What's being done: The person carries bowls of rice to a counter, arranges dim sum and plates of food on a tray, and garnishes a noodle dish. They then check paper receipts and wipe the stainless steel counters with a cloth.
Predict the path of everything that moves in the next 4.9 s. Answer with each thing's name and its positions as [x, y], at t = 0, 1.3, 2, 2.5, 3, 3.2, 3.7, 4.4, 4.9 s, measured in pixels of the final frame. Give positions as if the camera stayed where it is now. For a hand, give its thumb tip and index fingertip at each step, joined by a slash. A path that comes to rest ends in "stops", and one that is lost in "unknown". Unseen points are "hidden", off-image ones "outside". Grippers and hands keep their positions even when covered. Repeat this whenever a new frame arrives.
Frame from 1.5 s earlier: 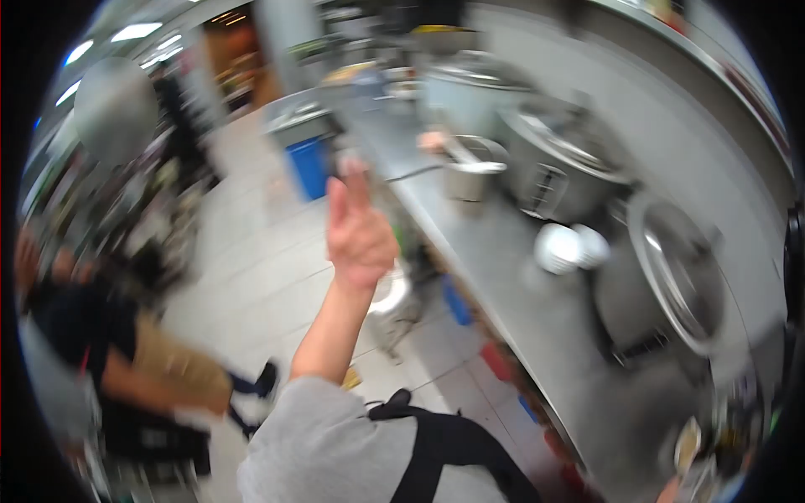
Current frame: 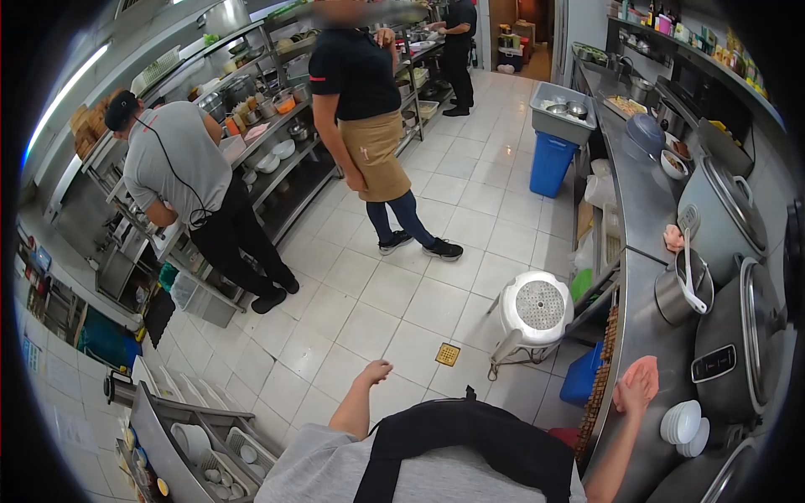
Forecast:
orange-pink cleaning cloth: [642, 375] [634, 309] [640, 320] [641, 320] [641, 306] [641, 305] [639, 285] [633, 280] [554, 254]
left hand: [391, 368]/[388, 367] [400, 459]/[394, 457] outside/[399, 493] [406, 497]/[402, 474] [430, 478]/[420, 450] [440, 468]/[429, 438] [464, 446]/[451, 412] [372, 358]/[370, 335] [359, 268]/[358, 255]
right hand: [629, 380]/[646, 361] [614, 323]/[627, 295] [618, 328]/[636, 305] [617, 327]/[637, 305] [619, 314]/[638, 292] [619, 314]/[637, 290] [619, 293]/[635, 271] [619, 286]/[627, 267] [500, 308]/[500, 313]

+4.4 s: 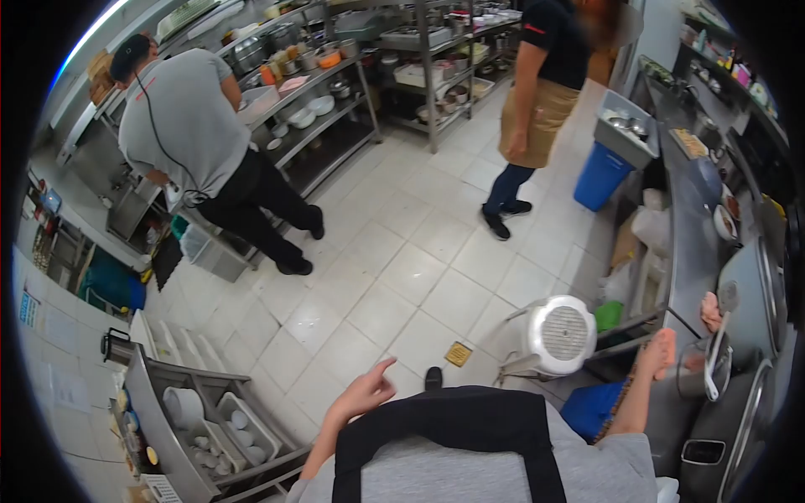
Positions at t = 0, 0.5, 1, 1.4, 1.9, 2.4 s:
orange-pink cleaning cloth: [665, 348] [599, 297] [530, 252] [469, 164] [501, 151] [525, 142]
left hand: [394, 394]/[396, 365] [394, 282]/[394, 263] [392, 165]/[382, 147] [386, 114]/[368, 115] [407, 63]/[399, 63] [451, 107]/[448, 108]
right hand: [650, 349]/[664, 333] [533, 345]/[531, 349] [520, 248]/[523, 256] [465, 159]/[465, 162] [516, 193]/[518, 194] [521, 138]/[521, 140]

